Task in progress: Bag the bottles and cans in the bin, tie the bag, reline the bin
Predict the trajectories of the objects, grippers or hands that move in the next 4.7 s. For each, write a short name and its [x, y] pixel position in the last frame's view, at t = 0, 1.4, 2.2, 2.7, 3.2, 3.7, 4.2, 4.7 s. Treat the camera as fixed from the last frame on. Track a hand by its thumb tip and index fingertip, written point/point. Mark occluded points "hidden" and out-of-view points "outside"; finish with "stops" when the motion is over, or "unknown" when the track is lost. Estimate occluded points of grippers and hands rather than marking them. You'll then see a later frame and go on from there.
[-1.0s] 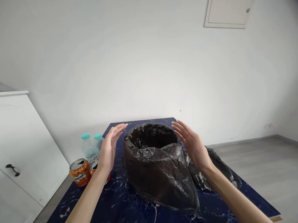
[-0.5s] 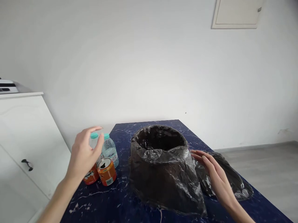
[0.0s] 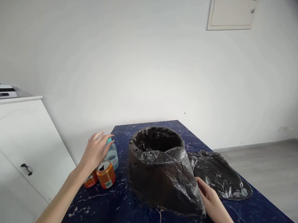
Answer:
clear bottle with teal cap: [112, 155] [165, 145] stops
clear bottle with teal cap: [98, 151] [98, 151] [98, 151] [103, 152] [147, 107] [159, 133] [156, 141] [164, 150]
left hand: [115, 141]/[115, 137] [161, 121]/[162, 112] [107, 136]/[100, 131] [103, 137]/[100, 137] [123, 103]/[111, 91] [166, 118]/[165, 110] [161, 127]/[160, 121] [164, 133]/[164, 125]
right hand: [190, 184]/[186, 185] [189, 190]/[186, 194] [190, 188]/[194, 199] [191, 189]/[195, 199] [191, 188]/[193, 198] [190, 186]/[186, 190] [188, 186]/[189, 195] [187, 187]/[190, 197]

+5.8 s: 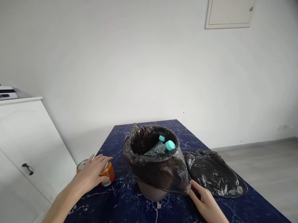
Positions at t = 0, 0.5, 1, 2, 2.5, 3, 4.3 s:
orange soda can: [107, 173] [119, 127] [147, 136] [149, 143] stops
orange soda can: [84, 169] [84, 169] [84, 169] [84, 169] [92, 164] hidden [146, 141]
left hand: [108, 176]/[113, 160] [121, 133]/[105, 113] [153, 137]/[158, 123] [100, 149]/[94, 143] [95, 159]/[90, 151] unknown

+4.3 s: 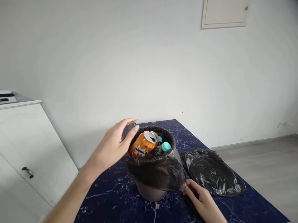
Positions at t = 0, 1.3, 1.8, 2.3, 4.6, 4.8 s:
black bin liner bag: [155, 165] [154, 147] [154, 149] [155, 159] [156, 155] [151, 154]
left hand: [139, 128]/[138, 121] [118, 119]/[119, 117] [100, 139]/[98, 139] [103, 140]/[103, 136] [113, 157]/[110, 161] [113, 156]/[111, 160]
right hand: [183, 184]/[184, 194] [192, 121]/[194, 116] [231, 159]/[246, 154] [211, 169]/[215, 147] unknown

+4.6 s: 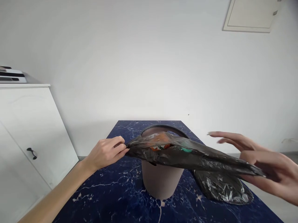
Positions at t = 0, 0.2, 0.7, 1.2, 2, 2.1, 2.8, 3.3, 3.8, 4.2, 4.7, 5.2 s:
black bin liner bag: [168, 152] [168, 149] [165, 147] [173, 146] [169, 146] [168, 146] [168, 142] [170, 141] [171, 142] [168, 138] [171, 145] [171, 146]
left hand: [128, 148]/[123, 151] [127, 147]/[124, 151] [153, 150]/[153, 126] [186, 141]/[178, 151] [150, 133]/[145, 129] [149, 132]/[148, 128] [166, 109]/[167, 104] [166, 117]/[159, 105] [170, 128]/[169, 134] [146, 112]/[153, 114] [160, 118]/[164, 130] [162, 120]/[163, 133]

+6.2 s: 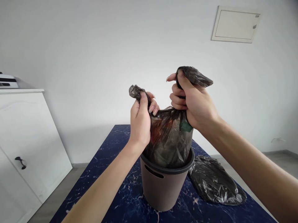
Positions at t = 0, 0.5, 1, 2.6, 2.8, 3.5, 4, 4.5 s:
black bin liner bag: [168, 138] [173, 145] [172, 146] [170, 146] [169, 151] [169, 148] [170, 157] [169, 157]
left hand: [146, 87]/[154, 100] [174, 113]/[175, 128] [168, 120]/[172, 123] [170, 119]/[175, 120] [170, 117]/[183, 111] [175, 157]/[158, 123] [162, 145]/[164, 148] [162, 146]/[163, 147]
right hand: [174, 69]/[171, 83] [167, 108]/[177, 119] [168, 109]/[174, 116] unknown

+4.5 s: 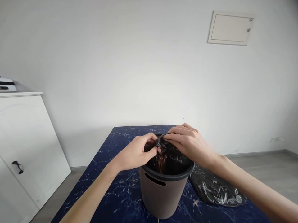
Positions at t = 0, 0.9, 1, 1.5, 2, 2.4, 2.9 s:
left hand: [161, 147]/[161, 149] [148, 139]/[151, 141] [148, 140]/[150, 142] [145, 141]/[144, 145] [165, 150]/[162, 138] [166, 156]/[154, 157] [163, 144]/[161, 143]
right hand: [168, 138]/[163, 140] [176, 149]/[168, 151] [180, 150]/[171, 151] [186, 154]/[180, 147] [170, 155]/[184, 154] [171, 160]/[188, 166] [176, 156]/[189, 166]

